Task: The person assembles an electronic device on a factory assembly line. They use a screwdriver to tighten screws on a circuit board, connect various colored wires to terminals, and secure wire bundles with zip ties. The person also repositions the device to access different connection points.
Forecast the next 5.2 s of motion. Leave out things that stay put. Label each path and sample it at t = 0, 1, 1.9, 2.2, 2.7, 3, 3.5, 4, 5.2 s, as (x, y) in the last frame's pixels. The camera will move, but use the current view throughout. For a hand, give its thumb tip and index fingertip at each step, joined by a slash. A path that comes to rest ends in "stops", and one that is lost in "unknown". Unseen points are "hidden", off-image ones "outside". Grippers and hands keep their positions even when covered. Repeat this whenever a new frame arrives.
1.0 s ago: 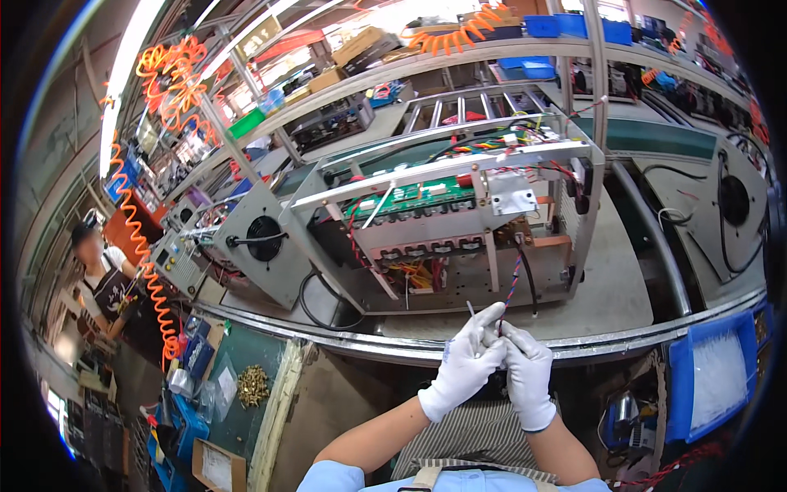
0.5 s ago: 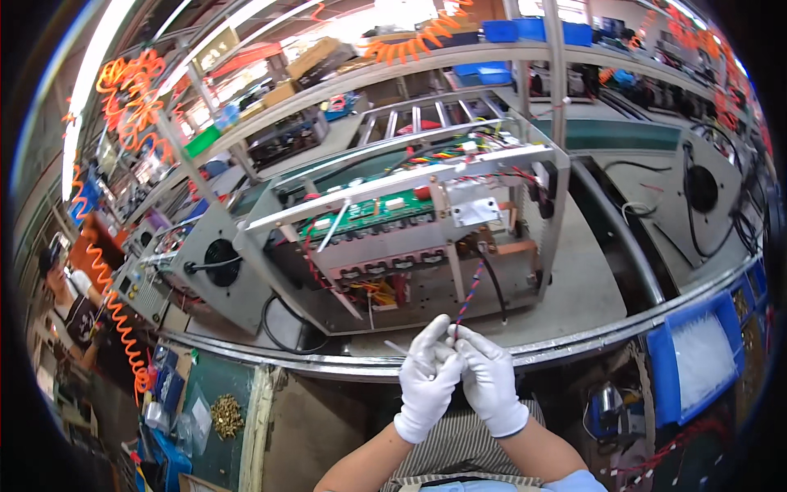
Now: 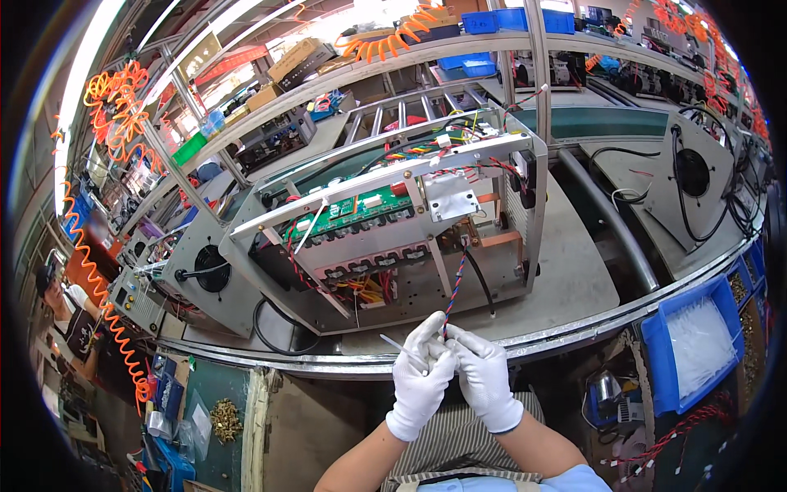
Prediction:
twisted red and blue wire bundle: (456, 287) (473, 291) (480, 276) (488, 305) (488, 299) (493, 260) stops
white zip tie: (393, 344) hidden (400, 332) (466, 331) (418, 328) (394, 326) (360, 322) (381, 325) (415, 295)
white zip tie: hidden hidden hidden (546, 364) (551, 314) (551, 289) (547, 285) (547, 290) (567, 296)
left hand: (449, 353)/(432, 317) (477, 362)/(476, 351) (451, 347)/(450, 335) (487, 352)/(489, 344) (502, 380)/(509, 369) (382, 338)/(374, 319) (362, 330)/(359, 310) (373, 329)/(376, 302) (402, 300)/(394, 285)
right hand: (449, 345)/(444, 327) (478, 359)/(475, 348) (490, 345)/(491, 323) (496, 360)/(483, 374) (494, 364)/(492, 363) (554, 302)/(563, 273) (555, 296)/(557, 280) (554, 298)/(554, 286) (558, 300)/(555, 301)

